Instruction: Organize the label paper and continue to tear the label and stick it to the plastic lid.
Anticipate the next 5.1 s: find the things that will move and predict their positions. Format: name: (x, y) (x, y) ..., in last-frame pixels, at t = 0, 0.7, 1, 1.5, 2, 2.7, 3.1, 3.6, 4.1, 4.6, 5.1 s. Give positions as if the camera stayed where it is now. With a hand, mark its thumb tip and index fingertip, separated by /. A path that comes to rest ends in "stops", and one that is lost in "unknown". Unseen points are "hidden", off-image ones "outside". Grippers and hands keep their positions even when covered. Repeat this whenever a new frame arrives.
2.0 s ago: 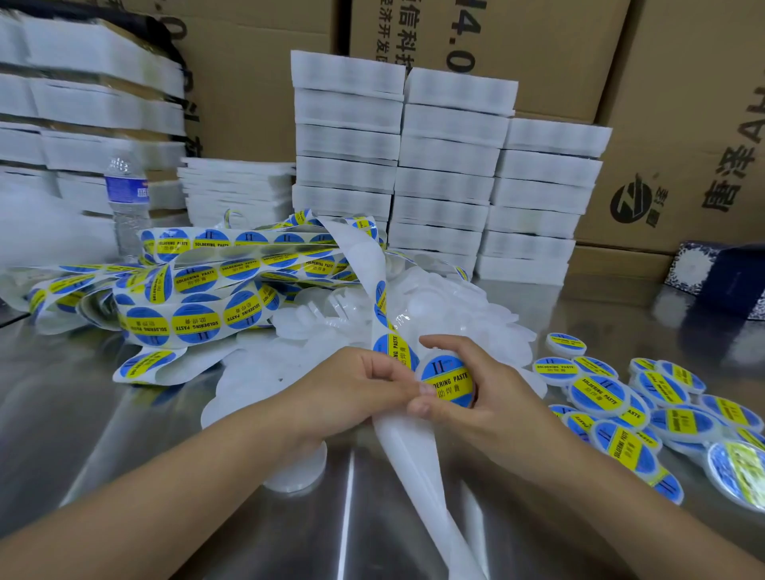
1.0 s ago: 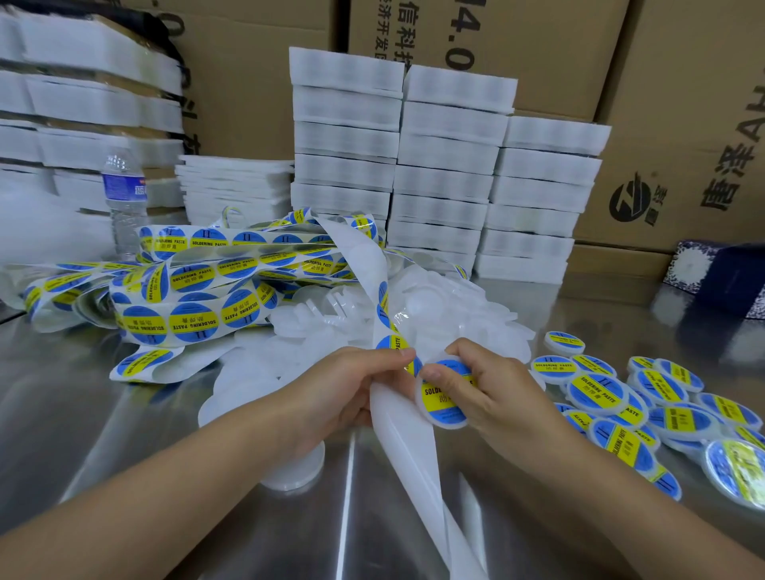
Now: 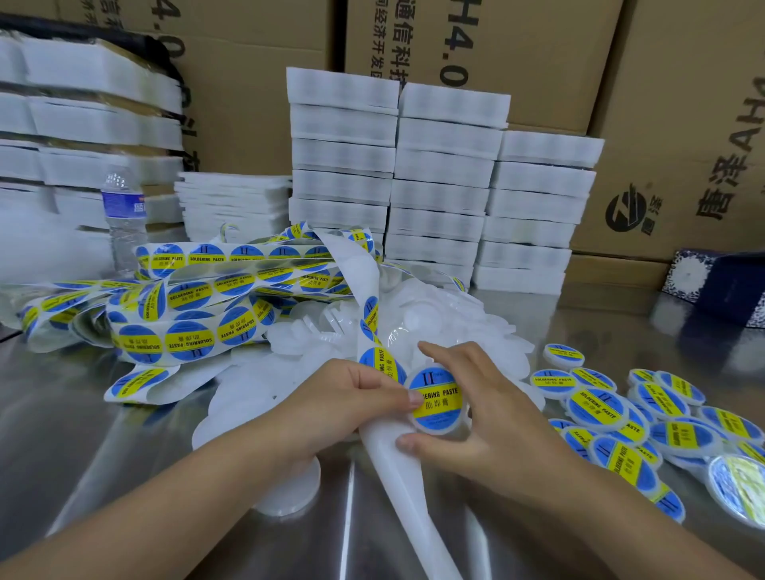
long white backing strip of blue-yellow labels: (373, 335) (369, 332) (374, 332) (382, 334) (391, 346) (386, 349) (383, 344) (362, 341) (368, 336) (382, 337) (431, 359)
round blue-yellow sticker: (381, 367) (375, 364) (377, 378) (383, 387) (403, 406) (403, 415) (402, 428) (382, 446) (479, 348) (507, 294) (506, 300)
left hand: (432, 402)/(422, 409) (385, 393)/(403, 325) (394, 395)/(392, 325) (384, 392)/(409, 321) (417, 397)/(438, 311) (414, 411)/(449, 330) (420, 427)/(452, 330) (362, 373)/(357, 299) (363, 378)/(399, 336) (390, 384)/(401, 351) (430, 449)/(484, 398)
right hand: (400, 443)/(405, 339) (544, 360)/(577, 318) (604, 378)/(624, 358) (452, 365)/(449, 346) (422, 398)/(414, 387) (424, 408)/(412, 399) (426, 415)/(420, 413) (411, 454)/(412, 457) (496, 356)/(493, 357) (471, 381)/(489, 308) (462, 386)/(488, 306)

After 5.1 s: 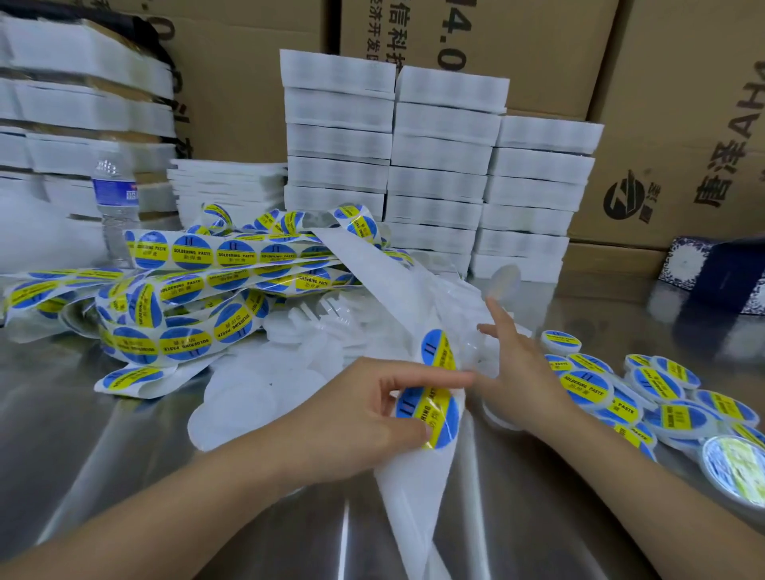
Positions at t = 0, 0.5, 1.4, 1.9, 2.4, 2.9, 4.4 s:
long white backing strip of blue-yellow labels: (428, 341) (390, 334) (381, 322) (379, 319) (378, 318) (378, 318) (396, 335)
round translucent plastic lid: hidden (491, 324) (417, 349) (417, 347) (415, 343) (415, 342) (442, 378)
round blue-yellow sticker: (503, 285) (547, 250) (461, 256) (427, 334) (415, 341) (415, 341) (442, 378)
left hand: (427, 430)/(481, 379) (391, 405)/(430, 386) (403, 354)/(413, 367) (408, 351)/(413, 360) (404, 348)/(412, 355) (404, 349)/(412, 352) (424, 380)/(431, 393)
right hand: (459, 371)/(485, 292) (465, 340)/(519, 260) (446, 355)/(445, 295) (476, 315)/(455, 348) (465, 321)/(439, 352) (462, 318)/(438, 348) (395, 406)/(418, 357)

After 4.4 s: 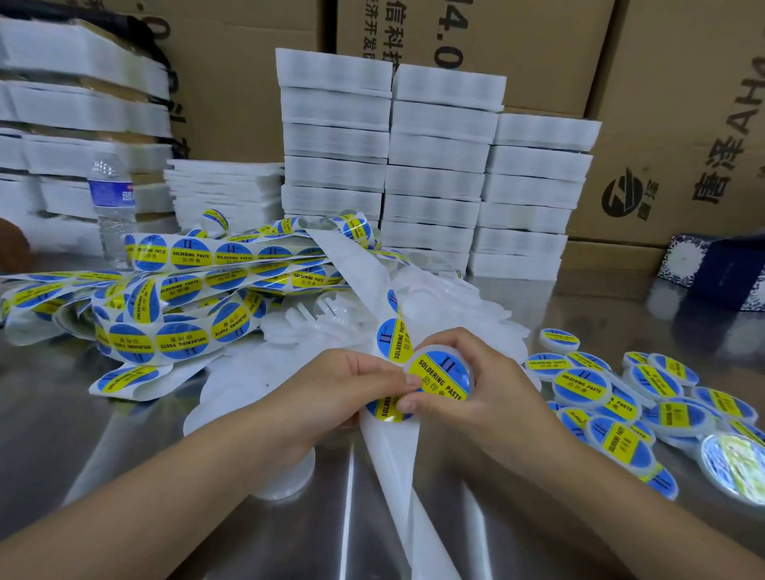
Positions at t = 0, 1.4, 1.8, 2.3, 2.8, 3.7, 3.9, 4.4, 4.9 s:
long white backing strip of blue-yellow labels: (392, 335) (386, 325) (381, 332) (381, 338) (472, 298) (405, 272) (407, 274) (461, 263) (428, 290)
round translucent plastic lid: (439, 378) (441, 369) (594, 344) hidden hidden hidden hidden hidden hidden
round blue-yellow sticker: (439, 378) (441, 369) (594, 342) hidden hidden hidden hidden hidden hidden
left hand: (420, 380)/(427, 393) (402, 358)/(422, 373) (392, 380)/(358, 310) (401, 398)/(415, 380) (350, 264)/(381, 309) (359, 141)/(358, 139) (346, 125)/(327, 179) (305, 293)/(354, 217) (321, 277)/(331, 237)
right hand: (391, 406)/(414, 357) (404, 399)/(416, 316) (577, 353)/(618, 335) (401, 343)/(402, 345) (476, 326)/(457, 318) (417, 343)/(405, 351) (423, 328)/(401, 332) (459, 293)/(425, 287) (470, 279)/(424, 281)

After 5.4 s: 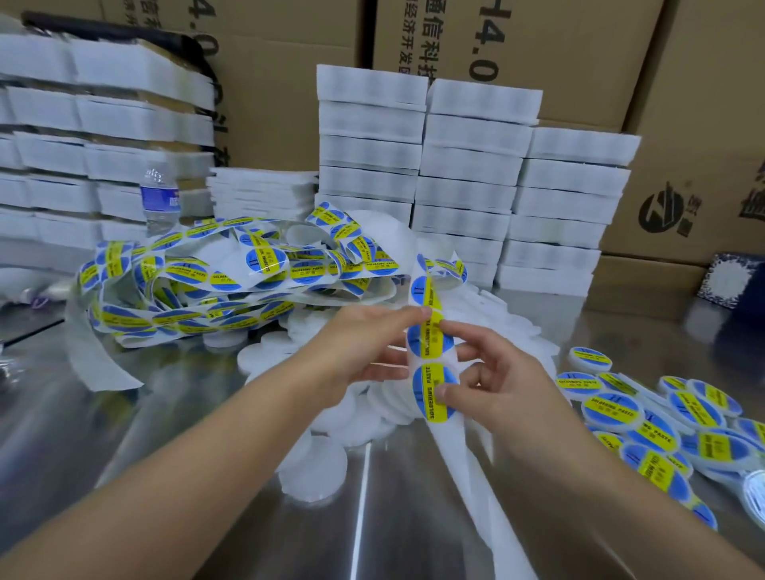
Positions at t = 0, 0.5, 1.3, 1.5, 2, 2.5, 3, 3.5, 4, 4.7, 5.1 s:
long white backing strip of blue-yellow labels: (428, 329) (394, 331) (416, 342) (419, 343) (420, 350) (388, 331) (427, 351) (427, 352) (428, 355) (418, 341) (415, 334)
round translucent plastic lid: hidden hidden hidden hidden hidden hidden (519, 386) (519, 386) (519, 384) (459, 369) (448, 362)
round blue-yellow sticker: (434, 392) (415, 424) (419, 410) (422, 412) (412, 432) (478, 368) (559, 317) (548, 316) (534, 317) (488, 302) (496, 312)
round blue-yellow sticker: (429, 338) (392, 373) (419, 356) (425, 365) (423, 377) (384, 389) (420, 431) (422, 433) (422, 434) (423, 411) (416, 407)
left hand: (432, 308)/(435, 325) (393, 325)/(403, 272) (431, 357)/(425, 317) (426, 355)/(429, 330) (414, 367)/(446, 343) (393, 371)/(418, 353) (430, 412)/(467, 403) (429, 413)/(466, 405) (430, 413)/(467, 409) (459, 372)/(465, 390) (458, 367)/(466, 385)
right hand: (434, 391)/(429, 329) (420, 416)/(400, 392) (424, 406)/(423, 387) (433, 399)/(432, 394) (430, 418)/(422, 422) (503, 377)/(513, 376) (501, 374)/(544, 315) (498, 376)/(536, 314) (499, 368)/(520, 317) (474, 354)/(485, 304) (543, 305)/(520, 321)

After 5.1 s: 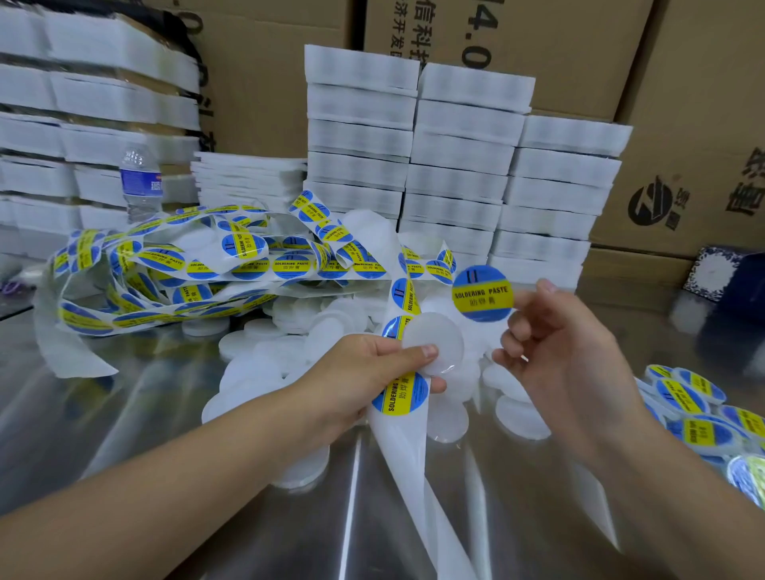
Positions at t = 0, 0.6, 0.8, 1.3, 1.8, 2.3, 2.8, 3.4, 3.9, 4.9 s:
long white backing strip of blue-yellow labels: (400, 317) (405, 317) (406, 317) (405, 318) (404, 319) (409, 321) (416, 323) (419, 328) (423, 327) (420, 317)
round translucent plastic lid: (433, 343) (441, 345) (440, 345) (437, 345) (437, 345) (469, 352) (455, 373) (471, 377) (590, 351) (615, 406)
round blue-yellow sticker: (483, 293) (444, 345) (443, 345) (438, 345) (437, 345) (469, 352) (470, 363) (471, 377) (590, 351) (615, 405)
round blue-yellow sticker: (400, 391) (403, 396) (404, 396) (402, 397) (401, 397) (411, 397) (418, 408) (419, 415) (426, 389) (423, 389)
left hand: (444, 350)/(451, 368) (444, 358)/(453, 373) (445, 360)/(454, 371) (446, 357)/(452, 370) (442, 354)/(445, 367) (448, 352)/(462, 377) (464, 384)/(464, 391) (467, 388)/(464, 396) (448, 417)/(473, 364) (443, 413)/(450, 305)
right hand: (531, 286)/(507, 303) (491, 311)/(468, 342) (486, 311)/(466, 341) (488, 317)/(455, 343) (509, 311)/(487, 304) (462, 331)/(451, 338) (451, 353)/(432, 371) (466, 328)/(474, 383) (590, 304)/(609, 353) (430, 382)/(419, 361)

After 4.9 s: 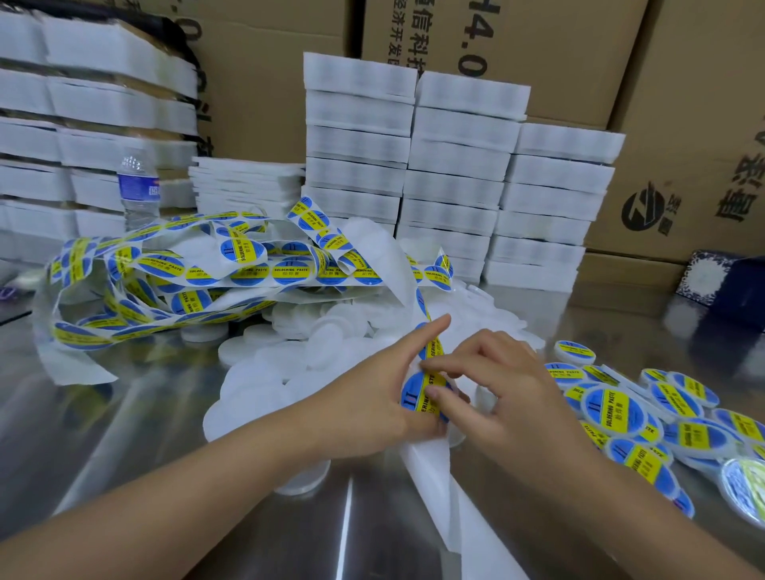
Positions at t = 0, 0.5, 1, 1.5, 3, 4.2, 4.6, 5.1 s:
long white backing strip of blue-yellow labels: (421, 323) (421, 332) (396, 328) (388, 324) (403, 327) (393, 305) stops
round translucent plastic lid: hidden hidden hidden hidden (457, 359) (436, 329) stops
round blue-yellow sticker: (424, 395) (426, 416) (394, 436) (496, 320) (497, 273) (460, 316) (442, 327) (438, 328)
left hand: (444, 418)/(450, 311) (442, 436)/(471, 327) (394, 376)/(434, 358) (381, 374)/(417, 375) (429, 358)/(444, 377) (425, 332)/(438, 350) (424, 331)/(437, 346) (422, 331)/(433, 346)
right hand: (432, 388)/(420, 367) (435, 397)/(430, 397) (408, 414)/(410, 426) (516, 329)/(532, 336) (478, 357)/(478, 282) (518, 301)/(485, 329) (504, 306)/(463, 334) (504, 309)/(458, 336)

